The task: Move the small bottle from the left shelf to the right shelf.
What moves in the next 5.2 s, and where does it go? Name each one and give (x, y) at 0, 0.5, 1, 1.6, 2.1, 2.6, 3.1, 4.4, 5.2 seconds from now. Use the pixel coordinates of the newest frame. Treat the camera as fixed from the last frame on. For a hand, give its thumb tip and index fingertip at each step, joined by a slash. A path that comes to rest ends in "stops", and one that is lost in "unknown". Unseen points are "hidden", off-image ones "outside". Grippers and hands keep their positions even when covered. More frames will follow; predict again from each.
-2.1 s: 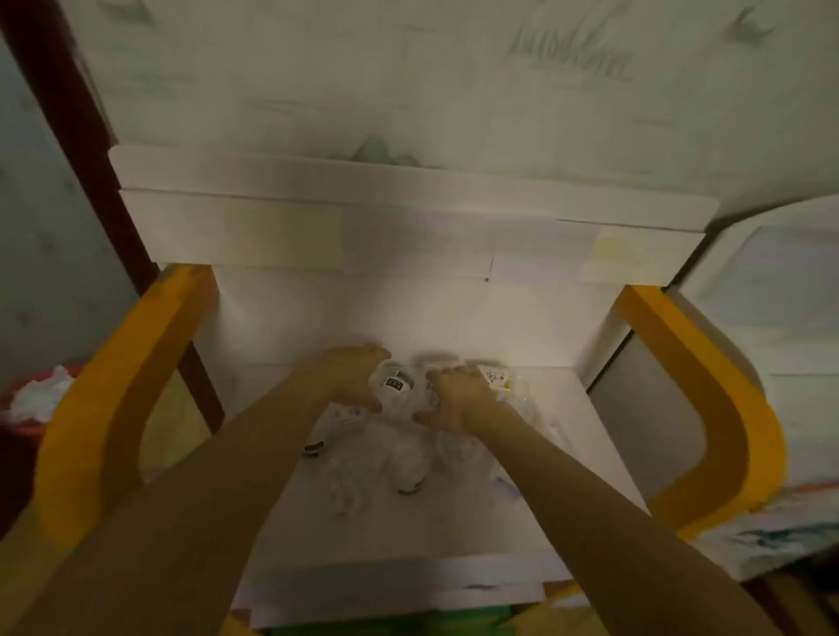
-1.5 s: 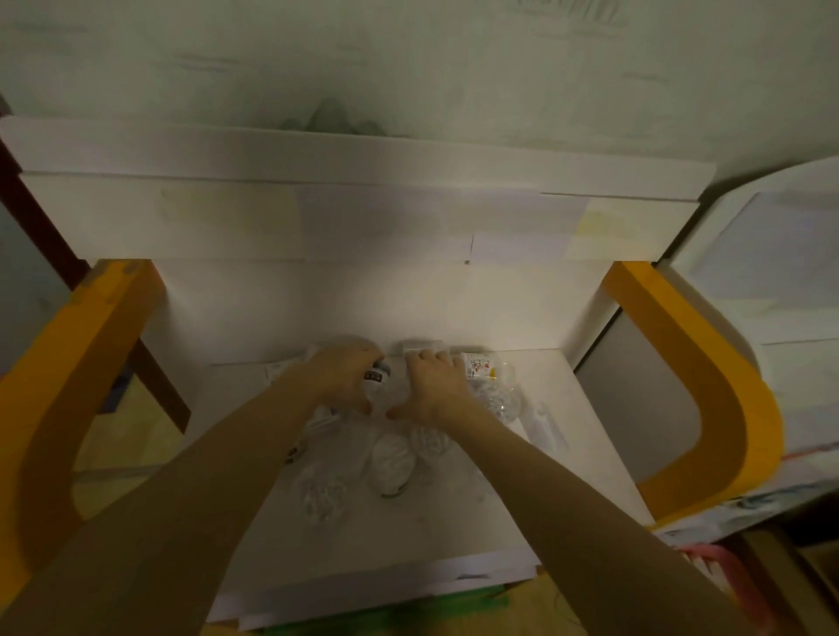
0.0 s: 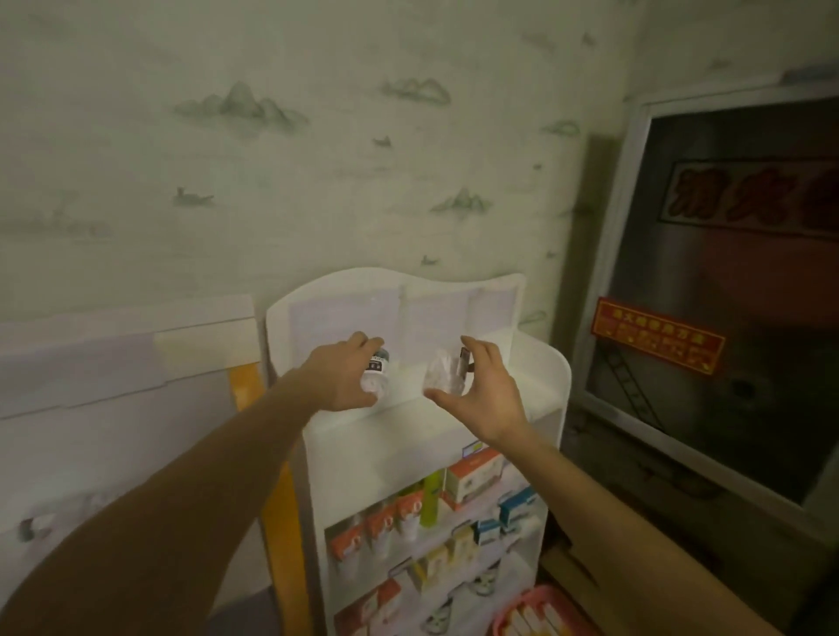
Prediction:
small clear bottle with black label: (375, 374) (438, 395) (443, 406) (472, 405) (494, 394) (494, 387) (499, 379) stops
small clear bottle with black label: (450, 371) (508, 397) (501, 406) (509, 397) (513, 399) (519, 389) (524, 380) stops
left hand: (381, 396)/(381, 338) (452, 409)/(447, 373) (457, 396)/(436, 394) (477, 376)/(471, 390) (500, 365)/(497, 378) (495, 361)/(489, 372) (418, 348)/(412, 344) outside outside
right hand: (425, 389)/(463, 336) (492, 403)/(516, 378) (500, 381)/(514, 395) (515, 372)/(519, 383) (508, 367)/(511, 369) (512, 357)/(511, 352) (449, 333)/(445, 327) (31, 509)/(35, 490) outside

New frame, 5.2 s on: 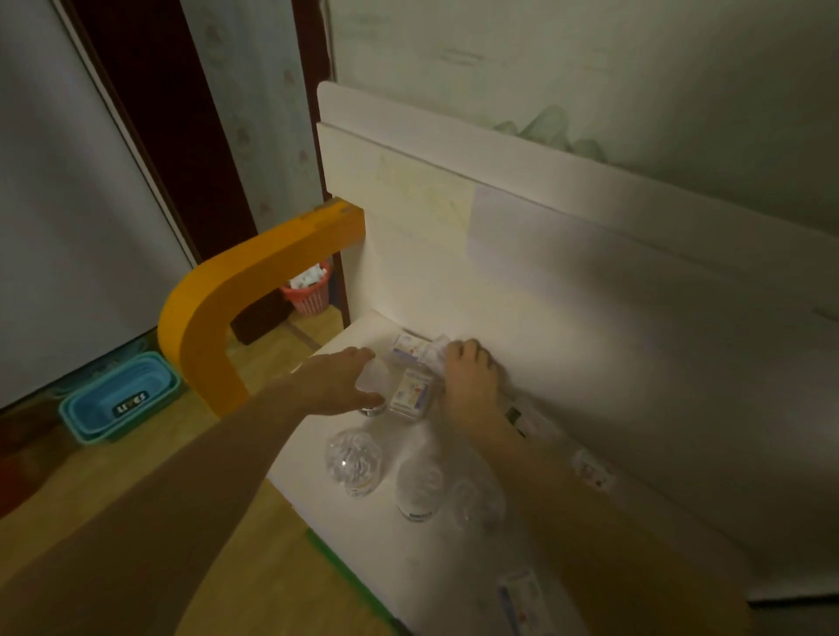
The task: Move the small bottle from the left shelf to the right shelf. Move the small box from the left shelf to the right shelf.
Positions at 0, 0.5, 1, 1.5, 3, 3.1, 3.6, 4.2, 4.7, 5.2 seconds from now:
small clear bottle with black label: (374, 386) (392, 361) (777, 540) outside hidden hidden hidden hidden hidden hidden
small flat box with blue-printed label: (440, 354) (471, 363) outside hidden hidden hidden hidden hidden hidden outside
left hand: (385, 399)/(373, 351) (399, 386)/(389, 337) (836, 609)/(749, 432) unknown
right hand: (448, 385)/(456, 361) (466, 372)/(479, 371) outside unknown

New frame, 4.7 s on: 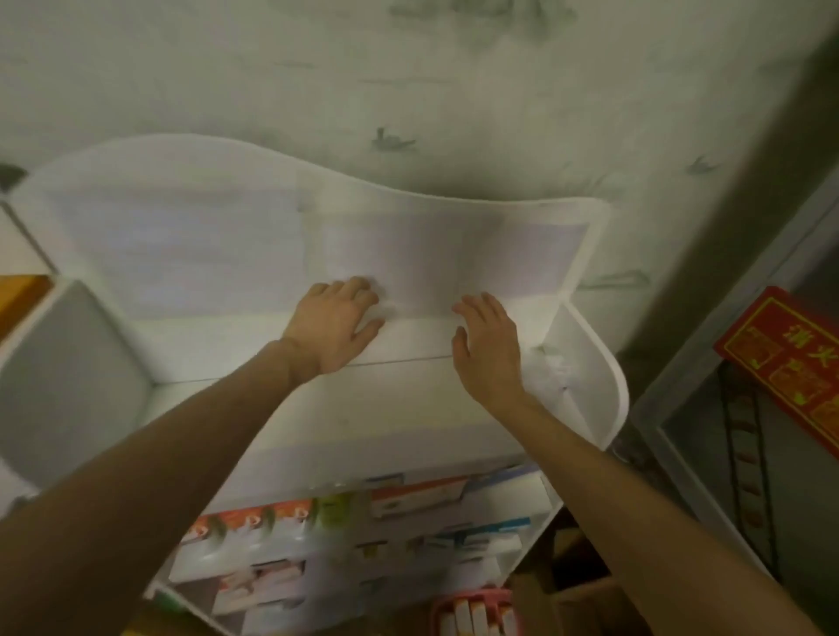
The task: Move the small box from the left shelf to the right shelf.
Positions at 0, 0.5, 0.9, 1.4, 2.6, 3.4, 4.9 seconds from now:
clear rounded bottle with pale label: hidden outside outside outside outside outside (395, 396)
small clear bottle with black label: hidden outside outside outside outside outside (479, 476)
left hand: (378, 321)/(368, 305) outside outside outside outside outside (402, 410)/(405, 360)
right hand: (464, 331)/(456, 311) (67, 328)/(45, 303) outside outside outside outside (463, 462)/(516, 447)

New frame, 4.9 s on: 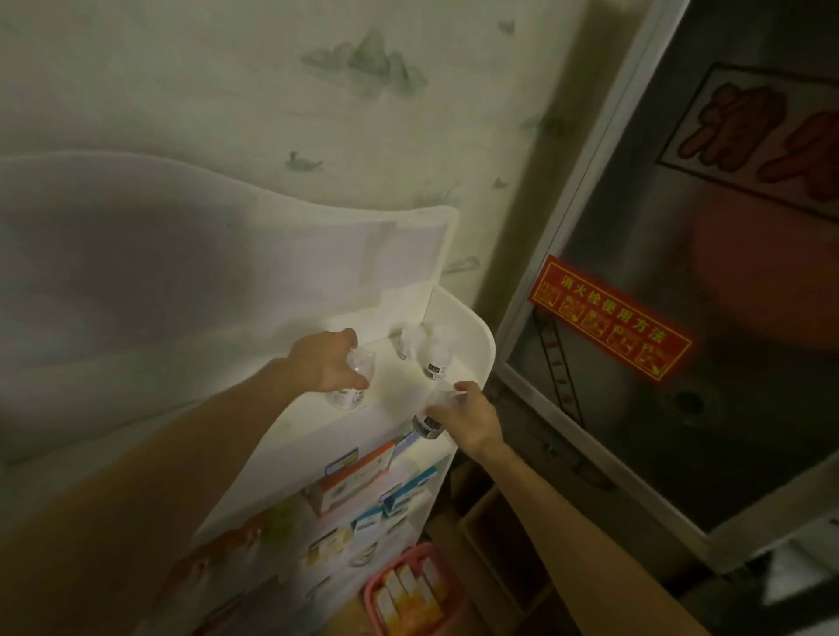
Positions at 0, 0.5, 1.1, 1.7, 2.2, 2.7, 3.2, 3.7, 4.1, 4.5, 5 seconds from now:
clear rounded bottle with pale label: (353, 376) (326, 376) (165, 416) (227, 403) (300, 399) stops
small clear bottle with black label: (435, 413) (399, 383) (264, 391) (306, 373) (360, 354) (399, 352) stops
left hand: (368, 382)/(352, 346) (342, 379)/(322, 351) (192, 417)/(154, 389) (248, 402)/(216, 379) (325, 370)/(291, 362) (272, 370)/(252, 385) (223, 370)/(189, 370) outside unknown
right hand: (426, 404)/(453, 385) (390, 384)/(403, 360) (257, 399)/(258, 369) (296, 380)/(303, 347) (352, 362)/(362, 334) (393, 366)/(401, 340) (322, 357)/(315, 334) (161, 422)/(167, 366) outside unknown

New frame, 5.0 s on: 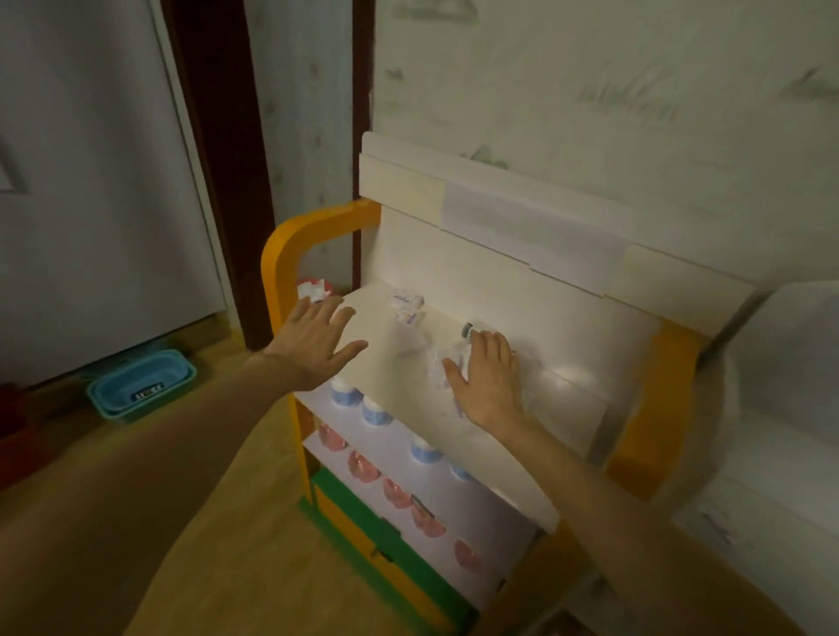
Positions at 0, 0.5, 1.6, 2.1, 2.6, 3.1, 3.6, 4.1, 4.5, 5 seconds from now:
small flat box with blue-printed label: (409, 316) (409, 316) (408, 317) (437, 278) (608, 300) outside (826, 534) (768, 492) (750, 521) hidden
small flat box with blue-printed label: (410, 341) (410, 341) (402, 336) (452, 296) (685, 366) outside outside (813, 584) stops
left hand: (369, 337)/(353, 308) (399, 332)/(402, 299) (404, 327)/(421, 303) (442, 288)/(441, 265) (611, 258)/(614, 297) outside (838, 538)/(800, 523) (781, 500)/(757, 507) (752, 506)/(728, 492) outside/(838, 452)
right hand: (449, 360)/(476, 334) (433, 350)/(456, 322) (383, 341)/(418, 334) (430, 308)/(480, 282) (757, 358)/(673, 346) outside outside (811, 596)/(829, 603) (829, 590)/outside outside

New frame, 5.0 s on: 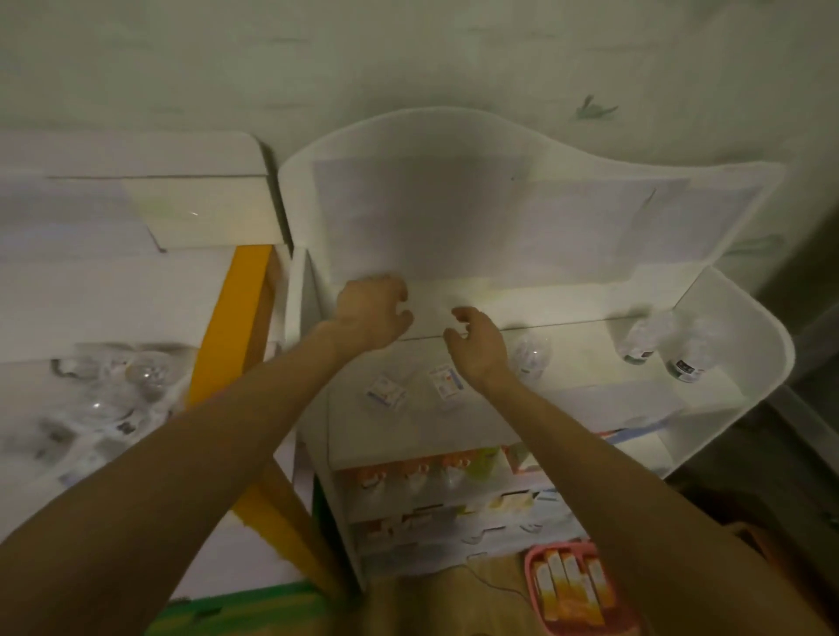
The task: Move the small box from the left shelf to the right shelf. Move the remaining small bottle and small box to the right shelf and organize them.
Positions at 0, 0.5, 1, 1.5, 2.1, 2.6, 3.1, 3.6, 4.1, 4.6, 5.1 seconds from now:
small flat box with blue-printed label: outside outside outside outside outside outside (5, 330) (130, 286) (410, 372) (561, 369) (610, 349)
clear container with dark label: (76, 367) (76, 367) (76, 367) (76, 367) hidden hidden (15, 322) (140, 327) (515, 439) (649, 446) (686, 391)
left hand: (407, 306)/(401, 292) (241, 253)/(220, 234) outside outside outside outside outside (110, 322)/(99, 270) (409, 428)/(410, 349) (568, 396)/(569, 343) (620, 363)/(617, 326)
right hand: (448, 330)/(455, 311) (314, 277)/(340, 244) (47, 329)/(102, 274) outside/(14, 348) (54, 376)/(65, 355) outside/(11, 320) outside/(43, 295) (109, 307)/(188, 278) (494, 435)/(559, 413) (621, 438)/(681, 418) (668, 392)/(695, 368)

